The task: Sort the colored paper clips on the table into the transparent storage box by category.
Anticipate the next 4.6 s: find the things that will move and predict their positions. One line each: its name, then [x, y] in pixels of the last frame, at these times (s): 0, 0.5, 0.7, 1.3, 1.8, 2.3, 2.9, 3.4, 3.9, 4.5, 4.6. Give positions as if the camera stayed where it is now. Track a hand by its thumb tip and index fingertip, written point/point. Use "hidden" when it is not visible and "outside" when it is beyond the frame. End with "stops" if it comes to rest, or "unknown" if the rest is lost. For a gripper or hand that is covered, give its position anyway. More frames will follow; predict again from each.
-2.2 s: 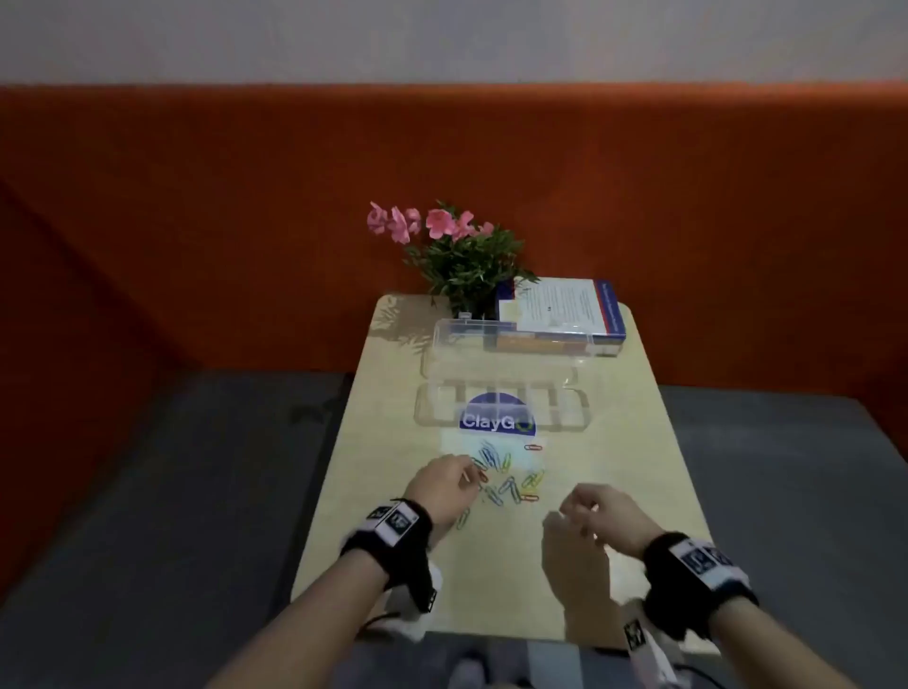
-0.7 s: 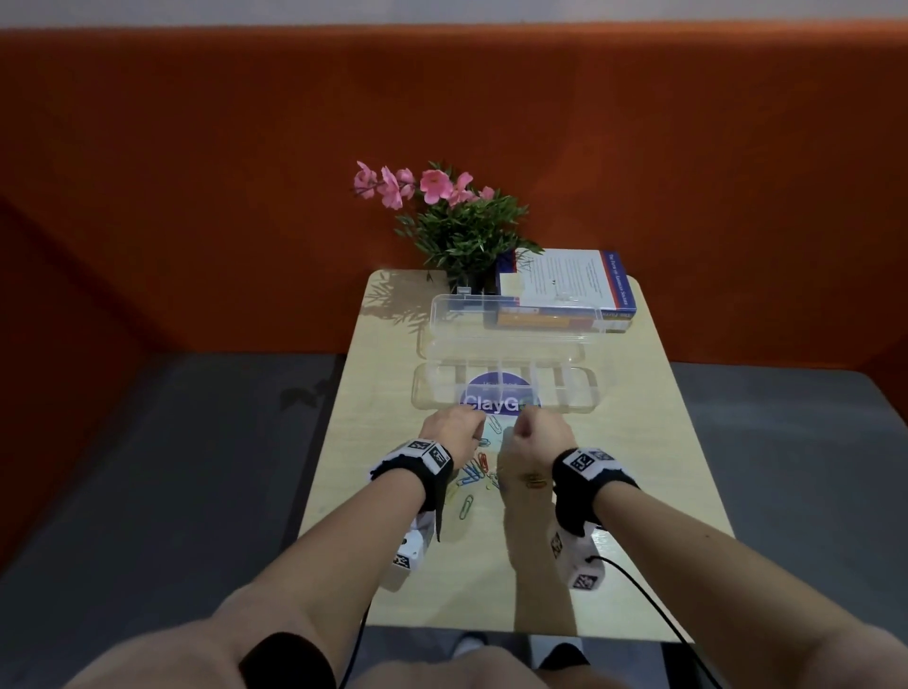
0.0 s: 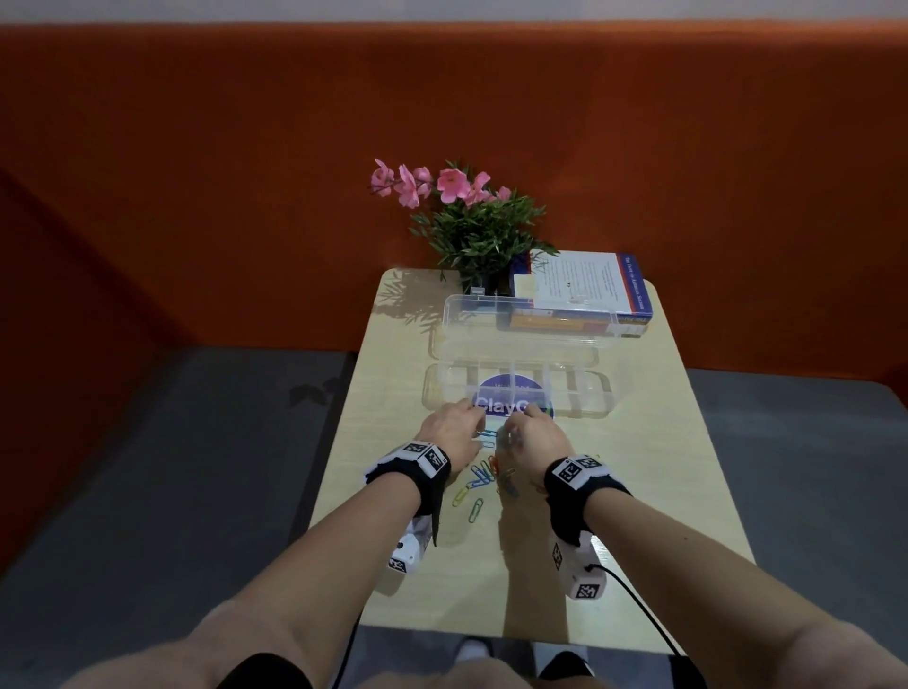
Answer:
left hand: [479, 434]/[480, 423] [477, 430]/[481, 429] [475, 425]/[482, 424] [518, 452]/[504, 460] [512, 473]/[504, 465] [506, 441]/[500, 442] [478, 406]/[477, 417] [469, 354]/[481, 352] [425, 344]/[433, 351] [441, 424]/[448, 429] [450, 433]/[456, 432]
right hand: [513, 431]/[508, 427] [521, 435]/[519, 431] [543, 433]/[537, 440] [596, 441]/[602, 463] [557, 451]/[561, 452] [561, 465]/[566, 461] [560, 468]/[567, 480] [585, 444]/[587, 451] [521, 376]/[501, 368] [525, 379]/[497, 373] [536, 410]/[521, 413]

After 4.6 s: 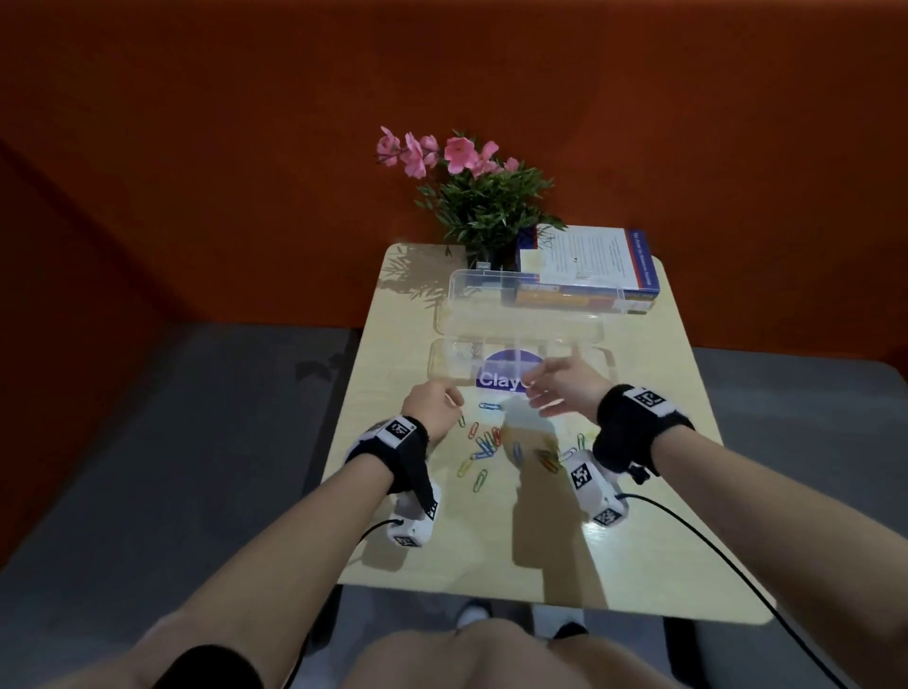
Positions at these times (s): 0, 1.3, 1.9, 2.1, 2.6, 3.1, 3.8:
left hand: [456, 406]/[461, 406] [481, 404]/[491, 406] [476, 407]/[491, 395] [478, 414]/[487, 404] [475, 420]/[484, 408] [463, 409]/[467, 408] [448, 414]/[450, 412]
right hand: [541, 384]/[526, 387] [602, 436]/[599, 435] [572, 456]/[571, 453] [566, 460]/[574, 465] [529, 440]/[532, 444] [490, 450]/[490, 444] [505, 437]/[509, 444]

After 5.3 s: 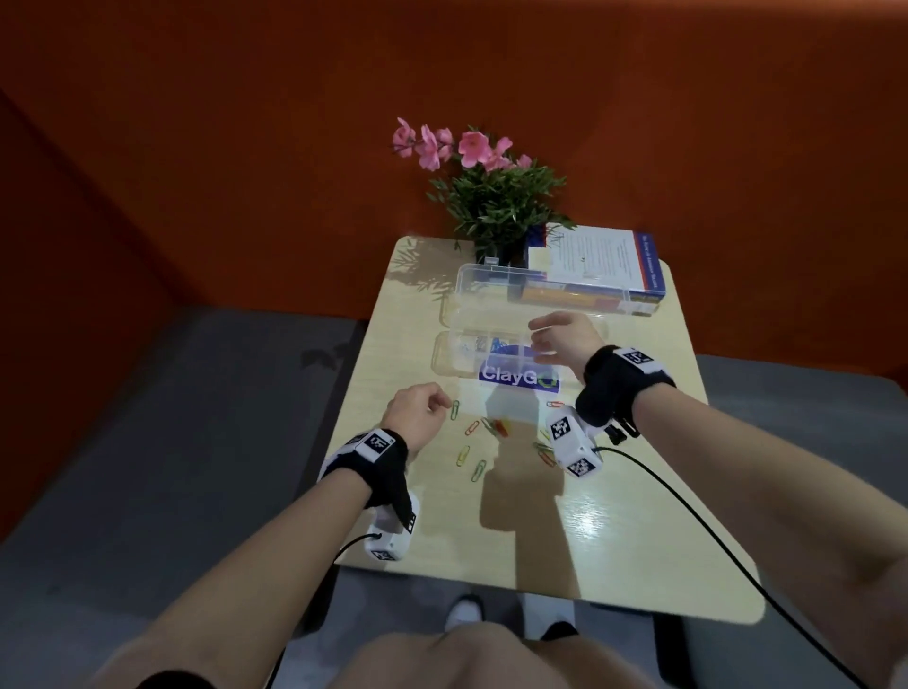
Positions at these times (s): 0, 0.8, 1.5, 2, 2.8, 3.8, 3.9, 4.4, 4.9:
left hand: [436, 407]/[450, 407] [499, 413]/[510, 403] [497, 416]/[510, 417] [506, 423]/[510, 421] [500, 426]/[498, 420] [466, 397]/[472, 413] [472, 410]/[468, 419] [471, 417]/[467, 416] [529, 344]/[534, 347]
right hand: [547, 339]/[527, 333] [550, 461]/[555, 455] [575, 446]/[572, 432] [566, 416]/[566, 415] [565, 408]/[560, 400] [551, 420]/[543, 423] [551, 416]/[545, 422] [560, 420]/[551, 429] [606, 441]/[595, 434]

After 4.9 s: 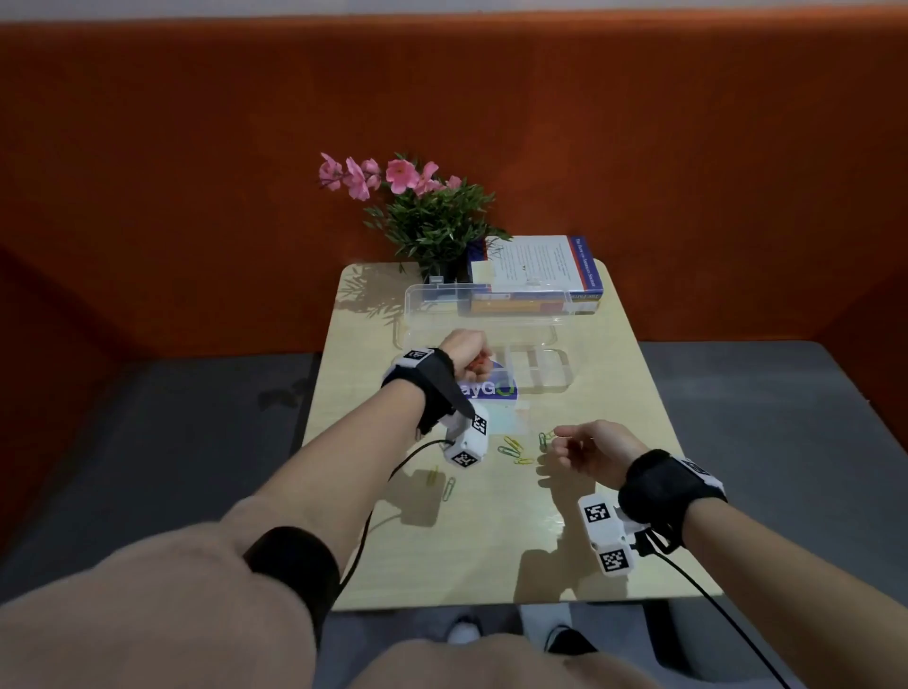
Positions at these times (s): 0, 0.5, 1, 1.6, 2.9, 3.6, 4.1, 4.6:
left hand: [480, 356]/[485, 359] [481, 317]/[489, 321] [423, 404]/[428, 410] [468, 436]/[474, 437] [470, 436]/[478, 428] [475, 434]/[476, 431] [432, 474]/[435, 461] [432, 475]/[427, 463]
right hand: [566, 439]/[555, 434] [546, 374]/[537, 372] [511, 376]/[496, 375] [515, 435]/[518, 439] [511, 449]/[517, 446] [532, 454]/[532, 453] [528, 465]/[527, 451] [524, 455]/[524, 450]

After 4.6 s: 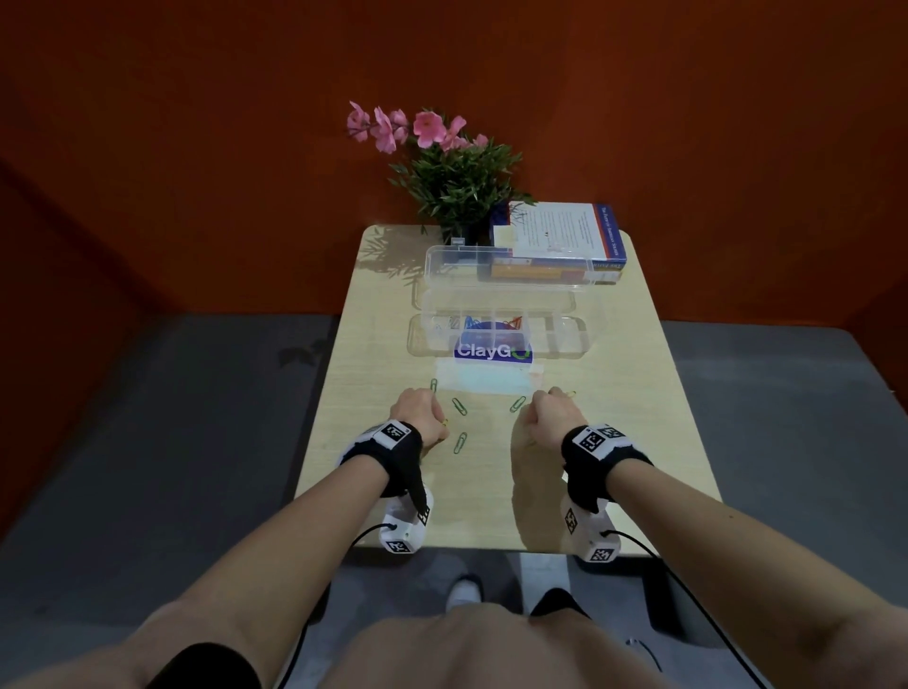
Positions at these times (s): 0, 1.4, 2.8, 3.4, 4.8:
left hand: [444, 429]/[440, 419] [561, 385]/[560, 375] [492, 312]/[508, 311] [437, 397]/[453, 392] [407, 399]/[424, 399]
right hand: [535, 416]/[535, 412] [664, 438]/[668, 439] [565, 310]/[554, 300] [518, 406]/[512, 406] [468, 444]/[467, 438]

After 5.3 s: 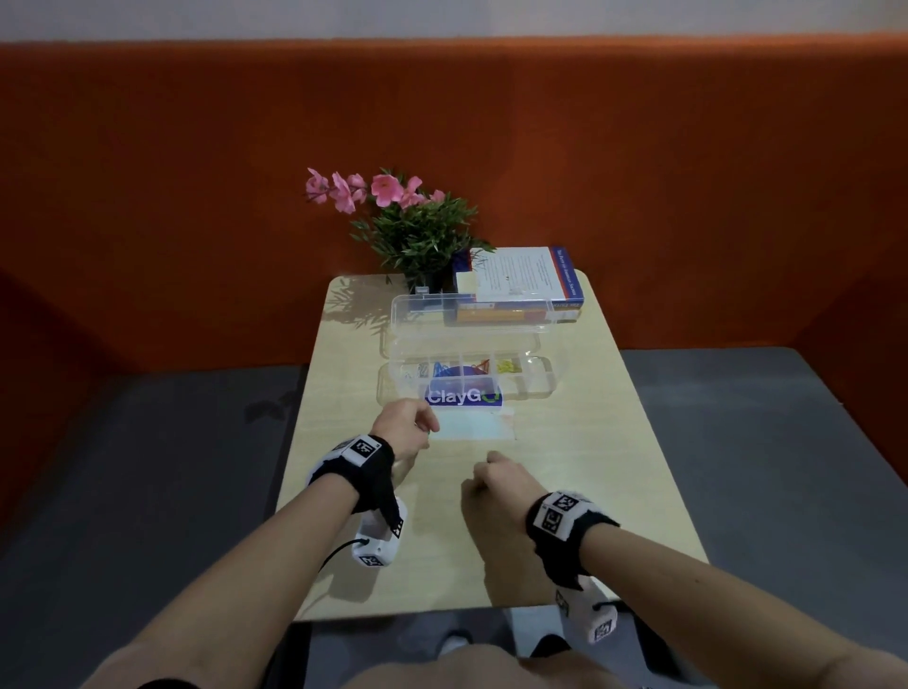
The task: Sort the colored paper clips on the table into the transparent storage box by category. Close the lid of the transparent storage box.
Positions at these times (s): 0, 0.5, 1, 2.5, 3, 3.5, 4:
transparent storage box with hinged lid: [465, 351] [465, 351] [465, 351] [472, 344] [478, 368] [479, 380] [483, 375]
left hand: [421, 440]/[435, 432] [534, 365]/[551, 359] [531, 338]/[548, 339] [377, 290]/[384, 315] [414, 367]/[390, 347] [424, 387]/[428, 333] [423, 386]/[424, 342]
right hand: [477, 482]/[482, 483] [610, 472]/[615, 467] [615, 424]/[617, 417] [575, 292]/[554, 320] [554, 379]/[566, 348] [549, 386]/[543, 345] [547, 379]/[543, 346]

